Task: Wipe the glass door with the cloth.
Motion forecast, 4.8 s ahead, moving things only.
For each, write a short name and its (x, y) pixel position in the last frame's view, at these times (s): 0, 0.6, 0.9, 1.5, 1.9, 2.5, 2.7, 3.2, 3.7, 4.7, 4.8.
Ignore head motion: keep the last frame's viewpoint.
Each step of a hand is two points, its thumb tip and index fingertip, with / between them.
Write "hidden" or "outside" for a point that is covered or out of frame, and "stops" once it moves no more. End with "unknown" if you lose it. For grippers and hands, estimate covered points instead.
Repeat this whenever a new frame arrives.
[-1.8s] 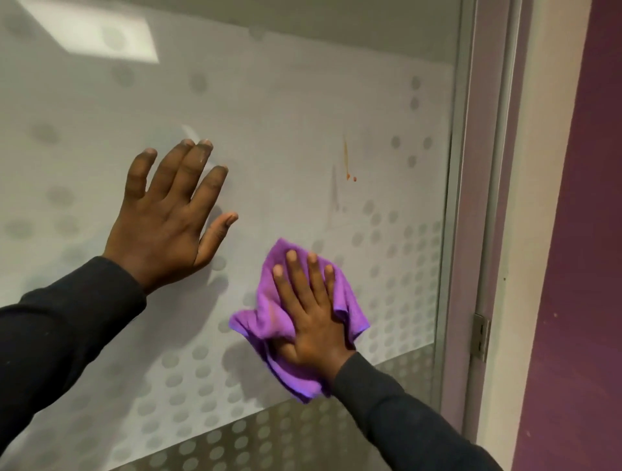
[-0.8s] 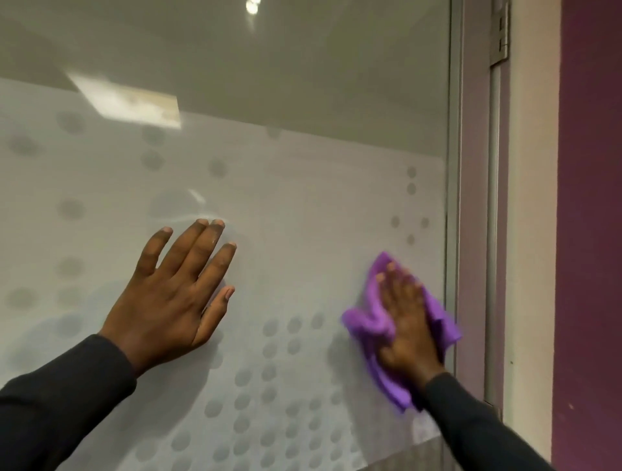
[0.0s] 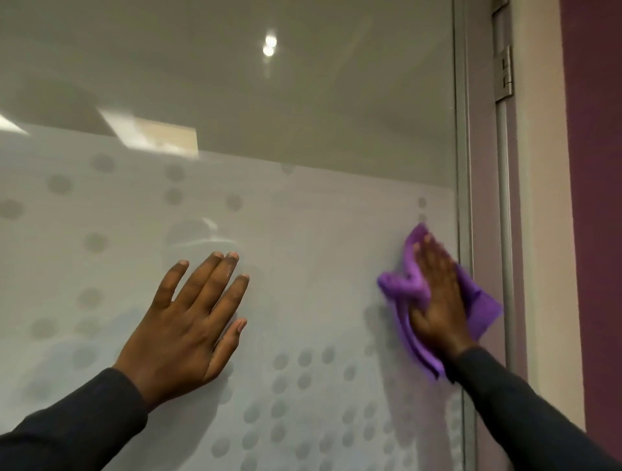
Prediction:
purple microfiber cloth: (435, 299) (389, 334) (411, 237) (399, 302) (193, 337) (241, 238) (49, 423) (264, 244) outside outside outside
left hand: (236, 316)/(232, 271) (236, 314)/(233, 269) (236, 314)/(233, 270) (82, 318)/(81, 258) outside outside outside outside stops
right hand: (401, 288)/(419, 243) (363, 334)/(362, 277) (392, 205)/(430, 197) (371, 287)/(401, 250) (130, 343)/(165, 262) (189, 220)/(244, 173) outside (227, 252)/(221, 188) outside unknown

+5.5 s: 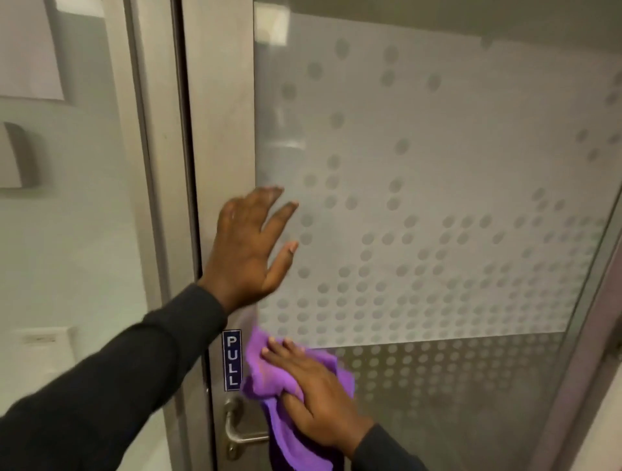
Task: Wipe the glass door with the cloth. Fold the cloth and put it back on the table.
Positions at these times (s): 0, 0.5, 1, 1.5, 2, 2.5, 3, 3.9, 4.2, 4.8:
purple microfiber cloth: (296, 400) outside outside hidden hidden hidden hidden hidden hidden hidden
left hand: (293, 240)/(288, 203) (305, 425)/(307, 466) outside unknown
right hand: (285, 386)/(271, 344) outside outside unknown

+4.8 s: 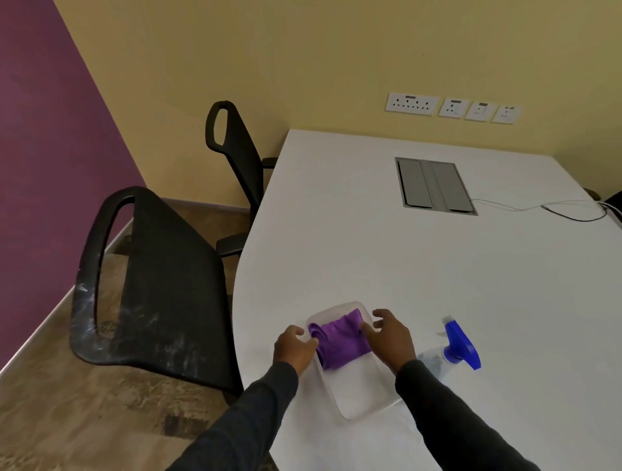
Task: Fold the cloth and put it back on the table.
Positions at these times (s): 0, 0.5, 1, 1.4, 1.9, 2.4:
blue spray bottle: (442, 357) (442, 357) (428, 357) (443, 311) (372, 362) (374, 361)
left hand: (314, 339)/(302, 332) (332, 377)/(319, 370) (339, 378)/(318, 368) (338, 376)/(319, 369) (337, 379)/(318, 370) (335, 381)/(317, 370)
right hand: (360, 322)/(373, 312) (432, 385)/(442, 396) (443, 350)/(449, 336) (461, 304)/(479, 295) (374, 348)/(388, 336) (370, 357)/(391, 344)

